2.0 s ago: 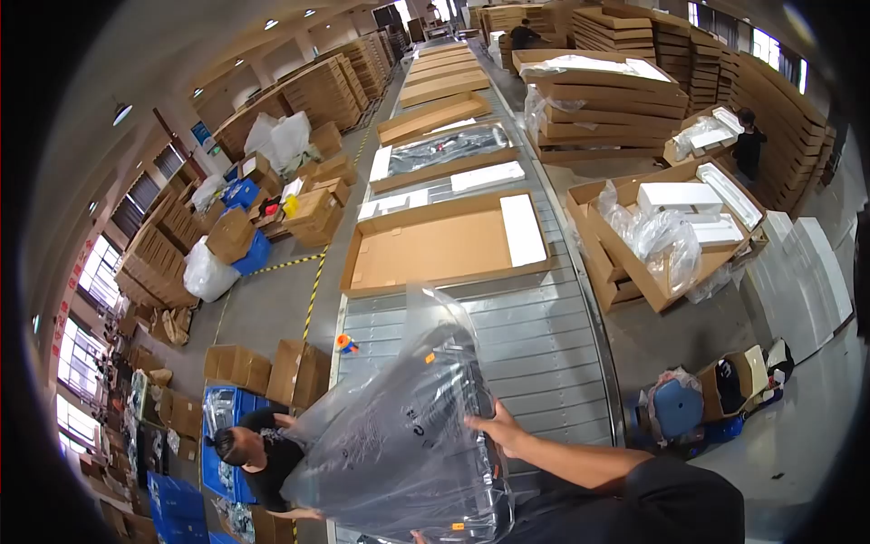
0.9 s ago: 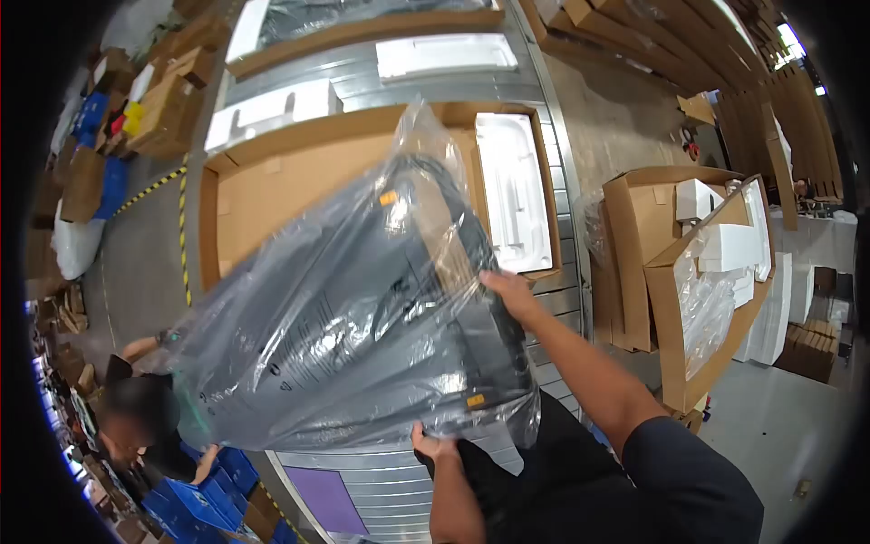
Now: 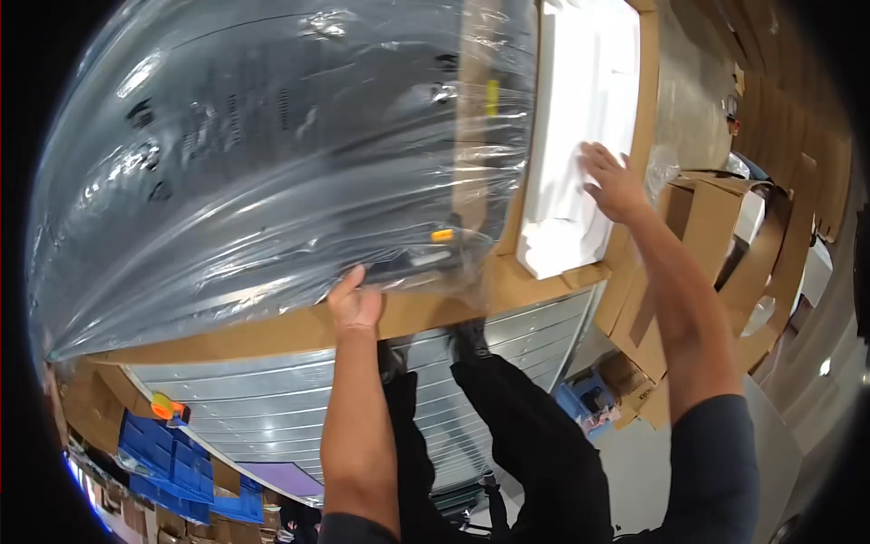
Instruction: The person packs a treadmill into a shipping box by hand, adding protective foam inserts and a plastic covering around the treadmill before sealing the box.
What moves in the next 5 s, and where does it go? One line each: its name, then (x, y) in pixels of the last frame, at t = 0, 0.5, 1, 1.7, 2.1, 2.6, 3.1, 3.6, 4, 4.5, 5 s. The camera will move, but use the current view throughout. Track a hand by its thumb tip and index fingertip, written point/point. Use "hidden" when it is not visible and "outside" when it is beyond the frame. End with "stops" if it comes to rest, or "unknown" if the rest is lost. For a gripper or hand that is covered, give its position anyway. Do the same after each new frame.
plastic-wrapped treadmill: (258, 150) (145, 80) stops
bagged black manual: (332, 495) (332, 495) (332, 495) (332, 495) (333, 489) (334, 490) (339, 520) (418, 500) (408, 466) (148, 198) (248, 23)
bagged power cord and accessories: (319, 495) (319, 495) (319, 495) (319, 495) (319, 495) (319, 495) (314, 523) (406, 508) (393, 465) (127, 83) (146, 5)
left hand: (352, 272)/(344, 252) (321, 496)/(313, 481) outside outside/(347, 539) outside/(342, 543) outside/(341, 543) outside/(353, 543) (411, 533)/(406, 529) outside outside (497, 216)/(468, 230)
right hand: (576, 185)/(579, 160) (423, 492)/(423, 467) outside (313, 503)/(309, 498) (314, 491)/(315, 489) (315, 497)/(317, 496) (335, 539)/(338, 539) outside/(425, 543) (424, 541)/(434, 533) (224, 491)/(213, 425) (653, 163)/(651, 164)

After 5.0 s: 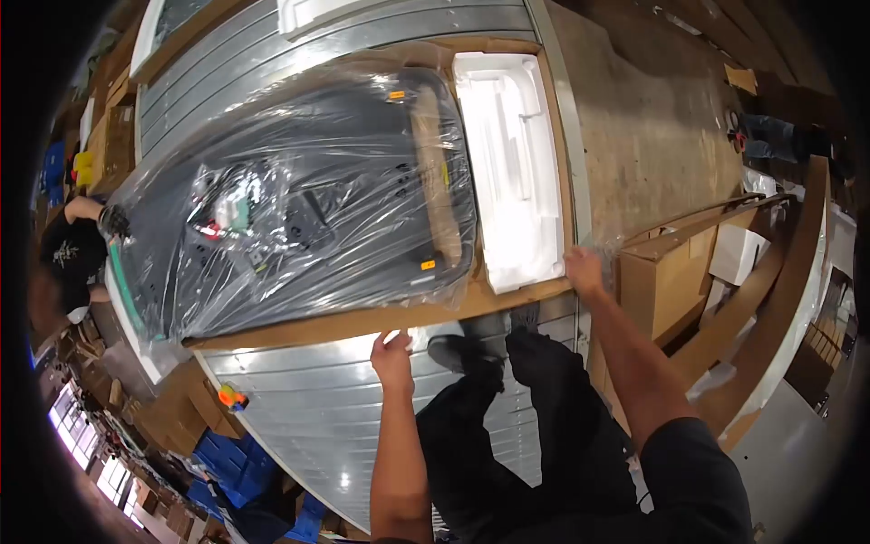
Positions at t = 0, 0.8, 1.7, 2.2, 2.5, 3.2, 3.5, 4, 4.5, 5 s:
plastic-wrapped treadmill: (299, 211) (283, 233) (289, 226) (310, 226) (293, 278) (306, 245) (314, 231) (347, 183) (302, 188) (302, 188)
left hand: (396, 330)/(395, 333) (352, 274)/(349, 299) (362, 285)/(364, 274) (363, 297)/(361, 283) (363, 320)/(361, 306) (458, 310)/(461, 290) (398, 283)/(397, 277) (356, 266)/(365, 291) (458, 371)/(457, 373) (647, 487)/(637, 478)
right hand: (562, 255)/(567, 253) (551, 203)/(566, 194) (552, 206)/(560, 194) (546, 206)/(552, 180) (512, 184)/(514, 161) (619, 164)/(597, 154) (525, 203)/(527, 187) (496, 210)/(505, 185) (549, 354)/(547, 340) (674, 510)/(678, 508)

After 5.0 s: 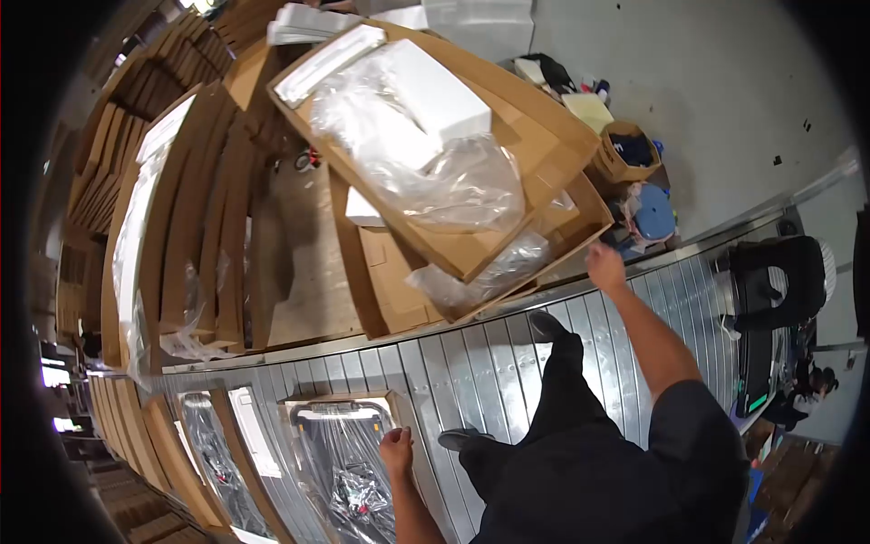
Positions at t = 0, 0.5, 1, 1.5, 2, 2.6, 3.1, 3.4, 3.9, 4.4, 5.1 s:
cardboard box tray with foam inserts: (435, 143) (460, 143) (477, 149) (474, 232) (529, 299) (655, 381) (734, 450) (751, 464) stops
large clear plastic bag: (421, 163) (453, 153) (459, 172) (505, 244) (542, 332) (711, 418) (772, 459) (816, 437) hidden (833, 399) (829, 404)
left hand: (408, 428)/(406, 430) (513, 198)/(492, 169) (516, 206)/(518, 207) (625, 279)/(612, 281) (664, 363)/(658, 364) (748, 384)/(748, 384) (786, 439)/(781, 442) (825, 426)/(812, 437) unknown
right hand: (585, 258)/(586, 246) (577, 176)/(575, 175) (621, 217)/(618, 218) (610, 380)/(598, 377) (662, 279)/(651, 273) (658, 223)/(646, 226) (741, 393)/(731, 392) (779, 462)/(769, 468) unknown

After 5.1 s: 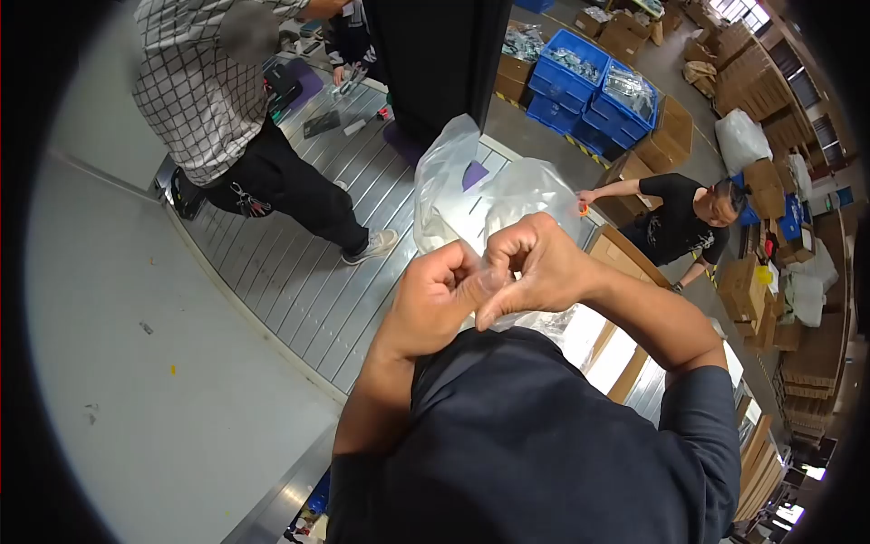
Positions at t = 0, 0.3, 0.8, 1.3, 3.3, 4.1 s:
large clear plastic bag: (489, 224) (481, 209) (511, 141) (449, 157) (395, 210) (471, 73)
black folded treadmill: (435, 61) (435, 61) (435, 61) (435, 61) outside outside
left hand: (477, 266)/(480, 280) (352, 191)/(360, 193) (292, 29)/(288, 48) (319, 170)/(289, 118) (393, 217)/(381, 221) (474, 71)/(478, 53)
right hand: (486, 309)/(510, 286) (573, 189)/(586, 198) (669, 164)/(689, 139) (498, 73)/(479, 60) outside outside

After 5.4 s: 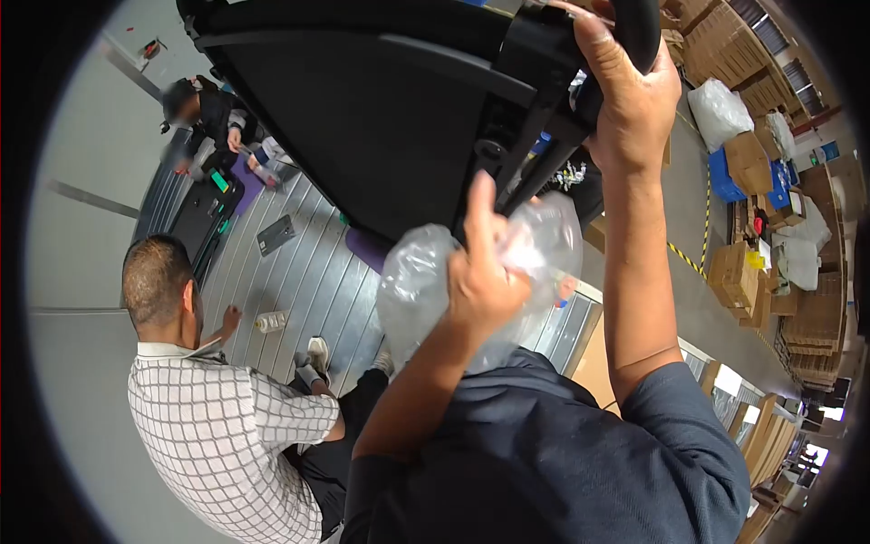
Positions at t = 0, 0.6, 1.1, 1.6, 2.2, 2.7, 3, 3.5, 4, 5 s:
large clear plastic bag: (449, 286) (556, 332) (553, 336) (550, 321) (541, 330) (539, 335) (521, 340) (504, 327) (516, 319) (503, 369)
black folded treadmill: (387, 116) (468, 144) (495, 166) (509, 202) (505, 210) (505, 208) (506, 206) (505, 199) (509, 194) (560, 220)
left hand: (514, 247)/(484, 184) (610, 280)/(597, 238) (620, 307)/(643, 286) (619, 286)/(606, 264) (615, 299)/(616, 278) (604, 284)/(616, 275) (578, 295)/(607, 281) (571, 286)/(590, 278) (582, 287)/(604, 274) (505, 407)/(498, 386)
right hand: (579, 11)/outside (776, 175)/(757, 124) (766, 191)/(753, 155) (771, 231)/(759, 185) (771, 252)/(762, 206) (776, 257)/(770, 212) (779, 260)/(772, 210) (781, 264)/(775, 214) (787, 270)/(782, 217) (823, 295)/(824, 240)

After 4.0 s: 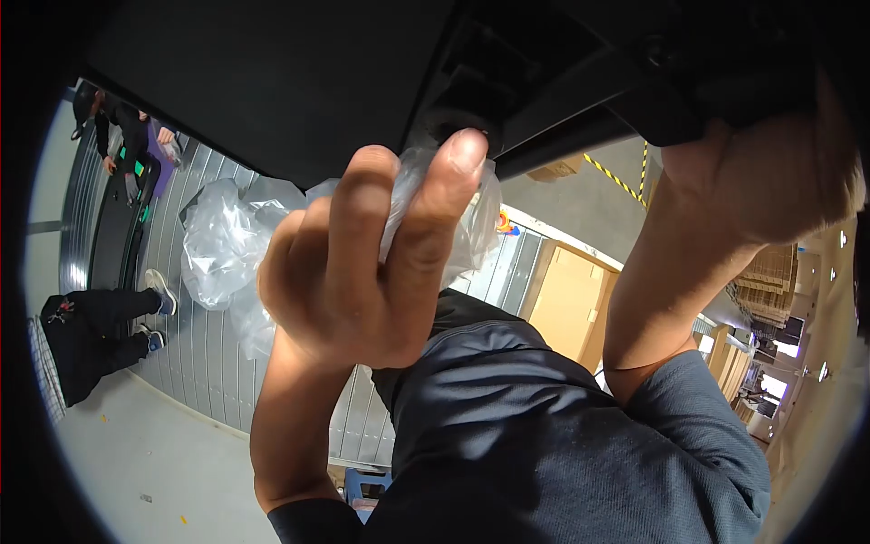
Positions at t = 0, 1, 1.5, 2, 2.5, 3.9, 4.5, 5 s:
large clear plastic bag: (245, 258) (378, 323) (403, 304) (257, 416) (65, 407) (130, 197) (47, 210) hidden
black folded treadmill: (319, 75) (394, 92) (386, 72) (372, 61) (393, 69) stops
small white foam sheet: hidden hidden (591, 356) (140, 419) hidden (838, 395) (735, 362) hidden
left hand: (407, 184)/(423, 139) (389, 373)/(376, 346) (469, 288)/(499, 258) (179, 392)/(163, 359) (74, 401)/(55, 376) unknown

